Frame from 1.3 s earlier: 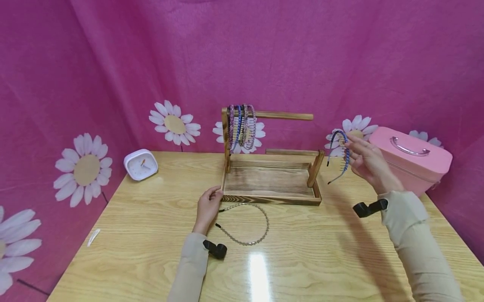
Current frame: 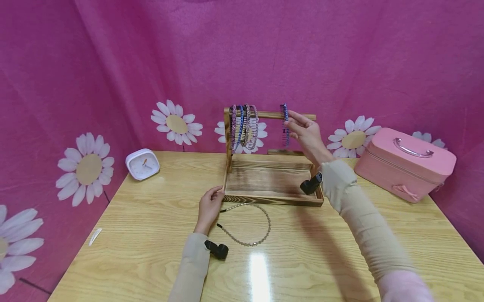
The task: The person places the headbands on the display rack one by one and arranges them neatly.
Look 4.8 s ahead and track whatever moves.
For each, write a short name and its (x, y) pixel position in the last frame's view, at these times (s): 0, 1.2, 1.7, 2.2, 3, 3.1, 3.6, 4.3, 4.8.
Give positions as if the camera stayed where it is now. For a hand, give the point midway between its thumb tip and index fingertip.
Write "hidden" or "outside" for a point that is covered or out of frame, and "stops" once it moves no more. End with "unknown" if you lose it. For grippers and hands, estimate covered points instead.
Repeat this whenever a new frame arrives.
blue toothed headband: (286, 124) (264, 127) stops
gold beaded headband: (247, 224) (247, 224) (247, 224) (247, 224) (247, 224) (247, 224) (254, 232) (279, 225) (315, 204)
right hand: (289, 118) (269, 125) (271, 160) (271, 214) (271, 221) (271, 221) (274, 218) (293, 207) (318, 188)

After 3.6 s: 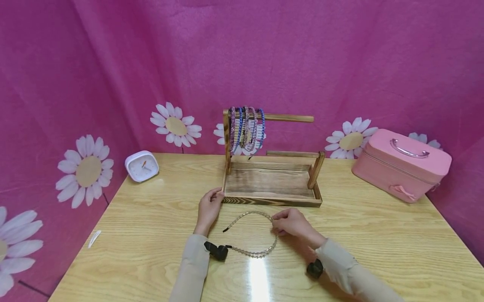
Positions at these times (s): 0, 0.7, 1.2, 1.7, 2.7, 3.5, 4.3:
gold beaded headband: (253, 233) (278, 226) (314, 204) (334, 188) (341, 138) (301, 124) hidden
right hand: (273, 219) (292, 208) (316, 189) (342, 174) (344, 124) (308, 109) unknown

